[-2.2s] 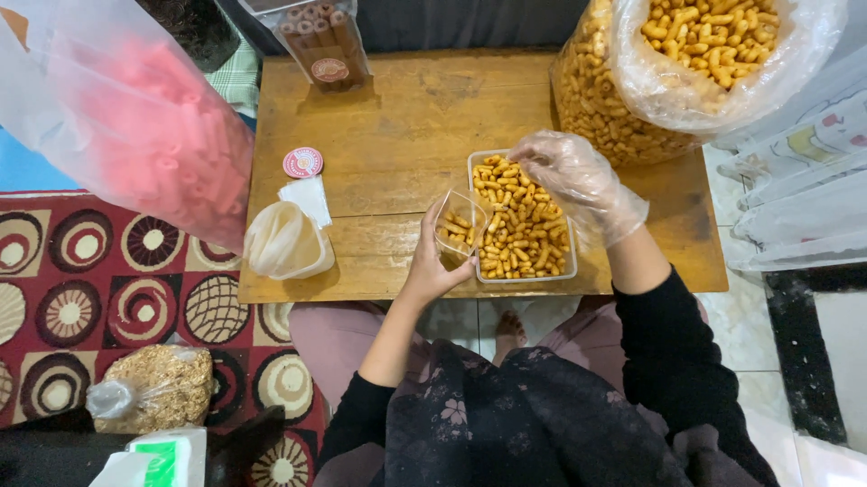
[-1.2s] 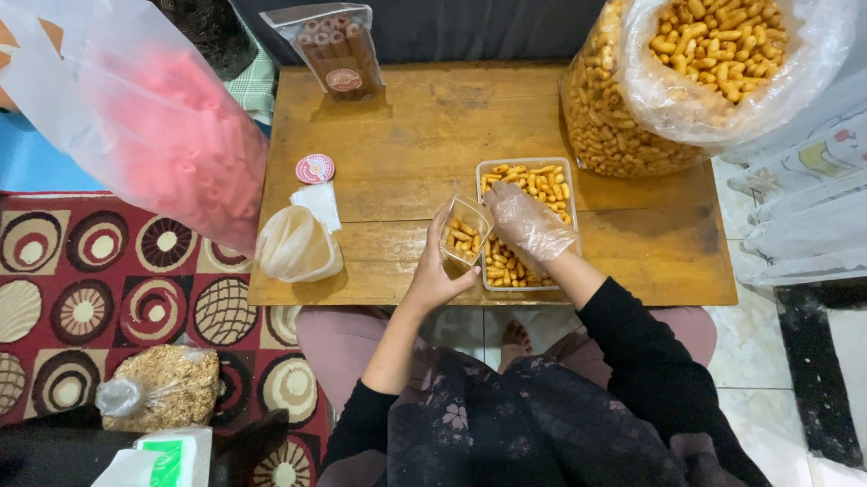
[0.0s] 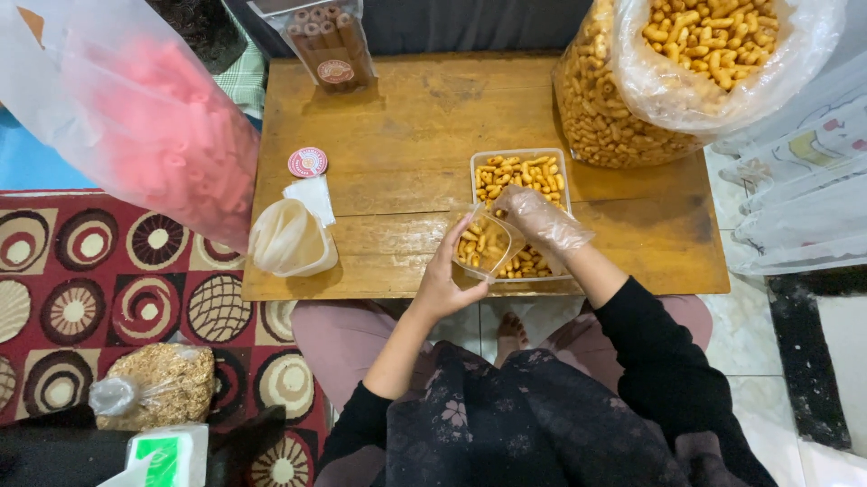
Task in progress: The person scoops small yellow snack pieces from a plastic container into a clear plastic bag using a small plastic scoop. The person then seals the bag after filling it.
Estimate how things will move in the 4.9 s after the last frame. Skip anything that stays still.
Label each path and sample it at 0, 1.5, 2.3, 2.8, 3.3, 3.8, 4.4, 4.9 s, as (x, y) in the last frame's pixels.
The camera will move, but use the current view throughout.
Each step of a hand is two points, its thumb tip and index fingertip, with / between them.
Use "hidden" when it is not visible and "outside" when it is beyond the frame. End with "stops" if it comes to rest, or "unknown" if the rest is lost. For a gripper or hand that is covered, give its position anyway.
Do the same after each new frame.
clear plastic zip pouch of yellow snacks: (482, 245) (476, 257) (479, 274) (482, 270) (477, 263) (476, 244) (459, 227) (458, 228)
left hand: (490, 285)/(468, 220) (486, 301)/(465, 228) (505, 322)/(484, 265) (506, 315)/(482, 254) (501, 304)/(477, 242) (499, 291)/(476, 228) (428, 219)/(429, 212) (423, 215)/(424, 219)
right hand: (492, 205)/(491, 206) (527, 236)/(509, 213) (497, 237)/(494, 230) (522, 217)/(517, 194) (496, 259)/(499, 241) (505, 238)/(493, 239) (464, 248)/(448, 218) (458, 246)/(442, 218)

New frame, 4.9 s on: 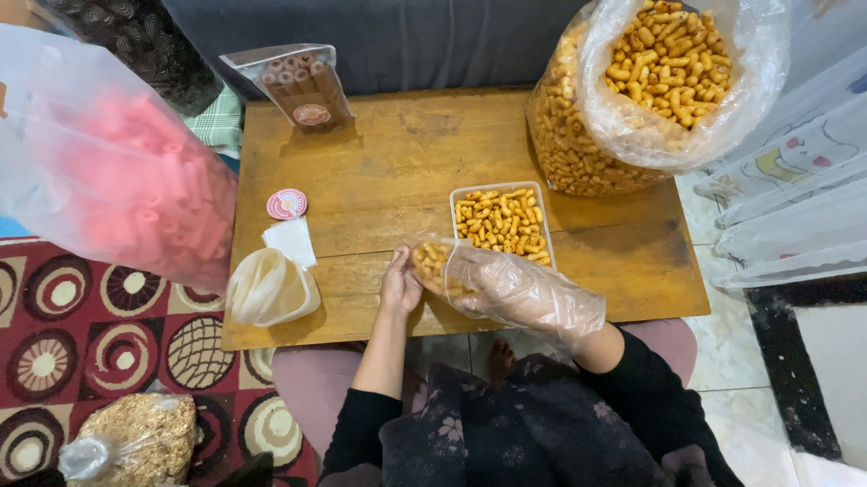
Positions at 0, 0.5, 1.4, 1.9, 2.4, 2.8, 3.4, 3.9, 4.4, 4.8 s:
clear plastic zip pouch of yellow snacks: (440, 268) (454, 279) (455, 280) (465, 290) (466, 292) (467, 287) (463, 283) (462, 270) (457, 249) (456, 247)
left hand: (406, 250)/(407, 254) (490, 319)/(443, 240) (476, 313)/(433, 247) (485, 321)/(450, 258) (489, 324)/(454, 265) (486, 321)/(452, 258) (482, 311)/(451, 254) (482, 301)/(446, 240) (480, 276)/(443, 216) (482, 280)/(439, 215)
right hand: (438, 301)/(421, 272) (450, 280)/(446, 270) (559, 239)/(708, 171) (505, 235)/(511, 186) (498, 243)/(498, 212) (489, 244)/(488, 216) (469, 234)/(477, 248) (507, 237)/(500, 223) (480, 236)/(465, 236) (466, 235)/(437, 225)

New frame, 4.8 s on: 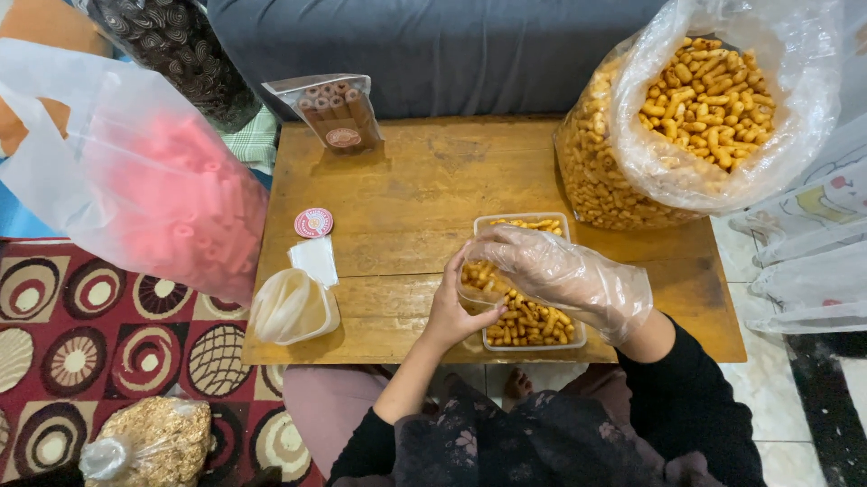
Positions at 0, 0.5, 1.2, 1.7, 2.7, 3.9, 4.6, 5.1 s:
clear plastic zip pouch of yellow snacks: (482, 279) (474, 283) (477, 299) (479, 290) (485, 270) (457, 280) (465, 282) (468, 294)
left hand: (508, 314)/(467, 245) (494, 319)/(457, 259) (493, 334)/(461, 274) (495, 324)/(463, 267) (506, 297)/(474, 242) (431, 267)/(440, 273) (495, 339)/(436, 246) (493, 327)/(442, 256)
right hand: (494, 269)/(466, 258) (515, 227)/(505, 213) (498, 258)/(492, 237) (507, 281)/(505, 273) (493, 265)/(491, 254) (465, 297)/(466, 286) (478, 299)/(470, 278) (523, 263)/(522, 247)

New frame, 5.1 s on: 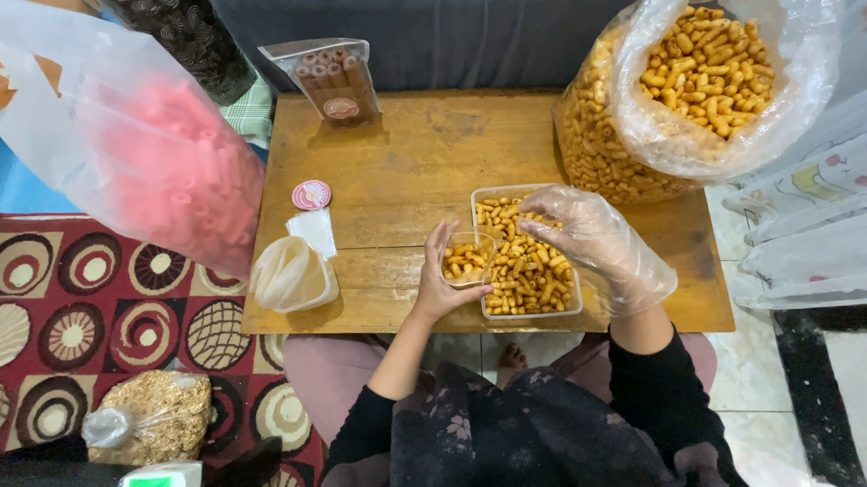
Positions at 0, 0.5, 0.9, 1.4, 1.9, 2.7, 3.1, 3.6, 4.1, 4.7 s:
clear plastic zip pouch of yellow snacks: (466, 261) (466, 263) (464, 258) (484, 253) (497, 241) (464, 263) stops
left hand: (490, 293)/(441, 223) (486, 301)/(451, 230) (486, 296)/(443, 230) (502, 291)/(470, 225) (510, 279)/(478, 214) (477, 300)/(438, 238) (483, 299)/(439, 239) (483, 299)/(440, 240) (486, 303)/(429, 243) (490, 279)/(447, 245)
right hand: (520, 225)/(520, 210) (507, 273)/(499, 255) (513, 272)/(498, 263) (535, 238)/(533, 215) (500, 222)/(511, 201) (557, 232)/(553, 222) (505, 265)/(529, 238) (501, 266)/(509, 246) (503, 269)/(499, 250) (529, 232)/(523, 219)

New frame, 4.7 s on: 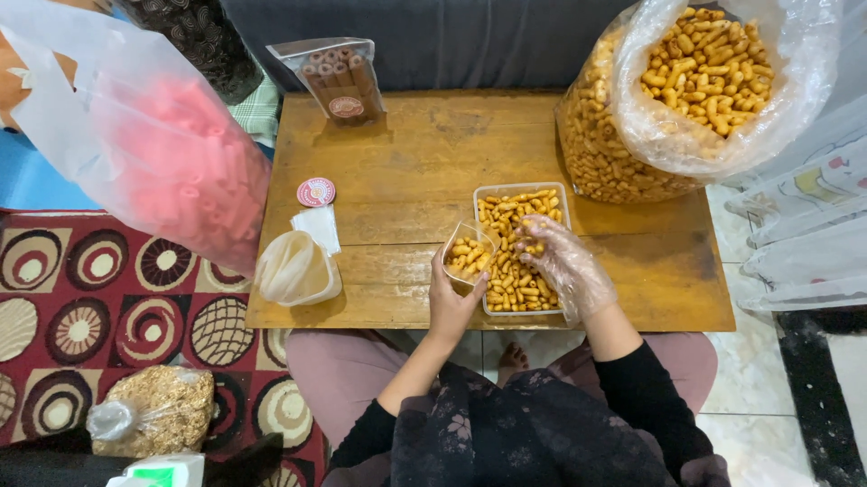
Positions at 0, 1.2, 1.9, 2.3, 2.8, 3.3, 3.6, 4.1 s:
clear plastic zip pouch of yellow snacks: (469, 256) (463, 253) (458, 247) (449, 225) (518, 185) (527, 189) (500, 190) (499, 209)
left hand: (491, 277)/(449, 243) (479, 275)/(442, 239) (484, 274)/(438, 238) (429, 231)/(432, 202) (460, 224)/(469, 200) (474, 244)/(481, 249) (528, 260)/(478, 186) (520, 261)/(484, 202)
right hand: (531, 231)/(525, 218) (551, 188)/(541, 188) (518, 236)/(521, 215) (499, 209)/(494, 200) (573, 194)/(564, 208) (582, 198)/(567, 219) (555, 208)/(546, 225) (553, 207)/(543, 227)

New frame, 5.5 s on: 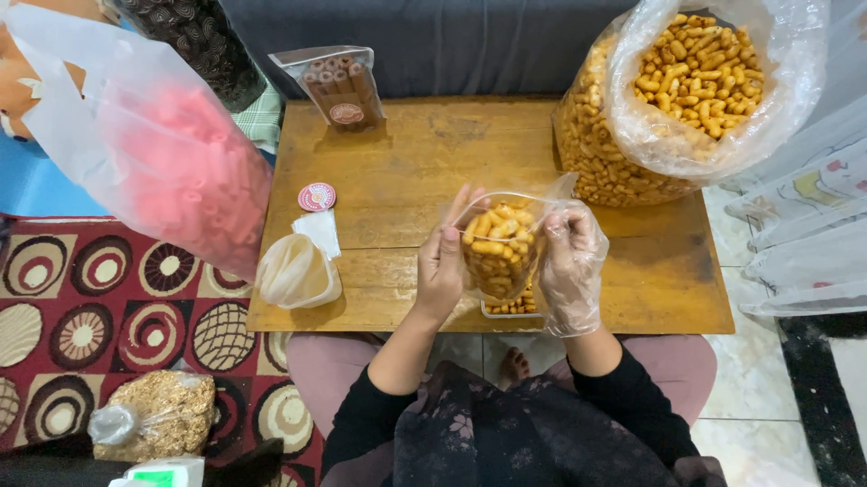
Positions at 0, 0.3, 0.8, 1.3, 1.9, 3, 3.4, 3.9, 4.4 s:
clear plastic zip pouch of yellow snacks: (503, 241) (497, 242) (497, 243) (496, 244) (495, 241) (442, 238) (445, 249) (457, 248) (459, 245)
left hand: (446, 228)/(465, 187) (439, 231)/(455, 192) (443, 234)/(461, 194) (440, 239)/(452, 194) (440, 236)/(454, 195) (467, 264)/(422, 211) (464, 263)/(427, 235) (472, 264)/(435, 231) (476, 266)/(440, 231)
right hand: (555, 212)/(549, 232) (545, 213)/(539, 234) (540, 219)/(540, 235) (544, 214)/(542, 234) (550, 206)/(545, 222) (466, 209)/(466, 216) (457, 213)/(455, 222) (466, 211)/(459, 216) (472, 216)/(468, 219)

